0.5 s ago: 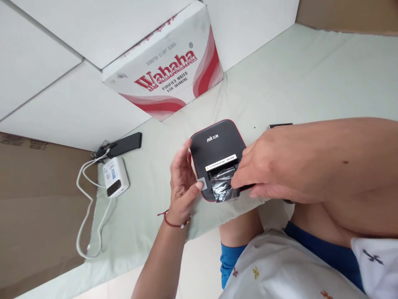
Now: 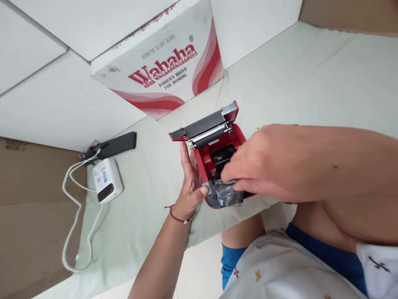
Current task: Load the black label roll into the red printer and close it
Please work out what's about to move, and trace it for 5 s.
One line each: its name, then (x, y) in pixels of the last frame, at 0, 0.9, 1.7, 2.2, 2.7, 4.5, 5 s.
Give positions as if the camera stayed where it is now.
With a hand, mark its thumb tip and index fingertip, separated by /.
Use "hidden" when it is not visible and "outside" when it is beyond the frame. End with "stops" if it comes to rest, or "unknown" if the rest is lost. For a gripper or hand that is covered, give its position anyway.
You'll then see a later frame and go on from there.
red and black label printer: (221, 164) (226, 167) (228, 162) (228, 162) (224, 162) stops
black label roll: (227, 177) (229, 160) (259, 146) stops
black label roll: (293, 129) (293, 129) (286, 133) (284, 132) (259, 151) (239, 186) (232, 172)
left hand: (209, 189)/(183, 140) (208, 188)/(191, 139) (207, 187)/(194, 142) (207, 186)/(196, 142) (205, 186)/(196, 141) (183, 181)/(206, 166) (209, 188)/(186, 142)

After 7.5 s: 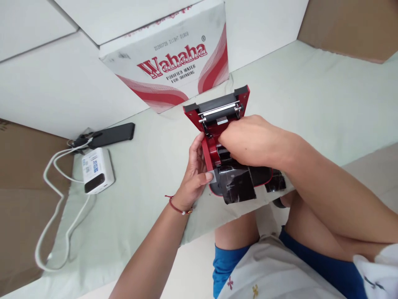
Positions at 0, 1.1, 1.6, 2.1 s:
black label roll: (275, 180) (263, 146) (232, 147) (221, 151)

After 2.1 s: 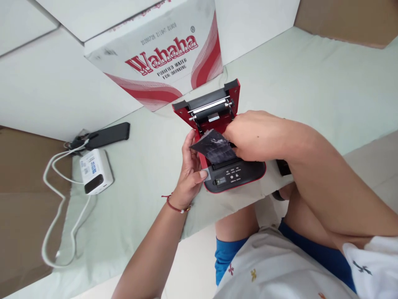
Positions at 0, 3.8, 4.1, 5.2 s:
black label roll: (216, 148) (222, 138) (225, 143) (263, 123)
left hand: (207, 174)/(195, 132) (212, 171)/(190, 127) (205, 166)/(189, 127) (195, 149)/(198, 132)
right hand: (241, 146)/(232, 149) (235, 168)/(247, 180) (229, 145)/(226, 150) (265, 126)/(252, 127)

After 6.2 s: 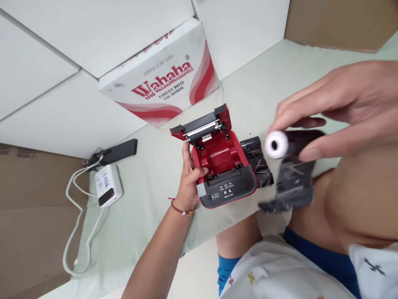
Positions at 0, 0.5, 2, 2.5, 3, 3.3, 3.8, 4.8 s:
red and black label printer: (222, 164) (219, 169) (218, 171) (217, 165) (216, 165) (216, 166) (218, 168) (223, 166)
black label roll: (295, 144) (214, 163) hidden (225, 192) (226, 195) (222, 192) (214, 163) (272, 126)
left hand: (208, 167)/(189, 135) (205, 169)/(186, 141) (137, 161)/(181, 145) (207, 188)/(216, 168) (205, 185)/(208, 159) (203, 189)/(179, 140) (199, 191)/(181, 141) (198, 190)/(185, 142)
right hand: (275, 135)/(268, 127) (219, 160)/(216, 163) unknown

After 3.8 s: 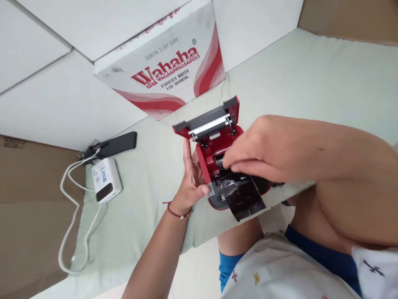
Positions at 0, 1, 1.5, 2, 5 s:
black label roll: (261, 143) (261, 143) (261, 141) hidden (229, 167)
black label roll: (226, 161) (287, 124) (292, 129) stops
left hand: (208, 191)/(187, 136) (206, 189)/(190, 137) (205, 188)/(191, 138) (205, 189)/(191, 137) (210, 182)/(223, 170)
right hand: (231, 164)/(241, 176) (286, 121)/(280, 115) (271, 141)/(260, 139) unknown

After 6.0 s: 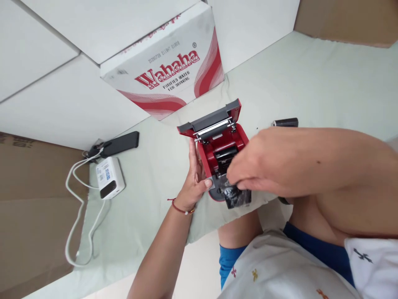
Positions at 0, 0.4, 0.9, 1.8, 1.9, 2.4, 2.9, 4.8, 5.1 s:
black label roll: (226, 157) (225, 156) (248, 138) (254, 142) stops
black label roll: (285, 124) (285, 124) (285, 124) (289, 128) (288, 127) (256, 161) (227, 155) (238, 186) hidden

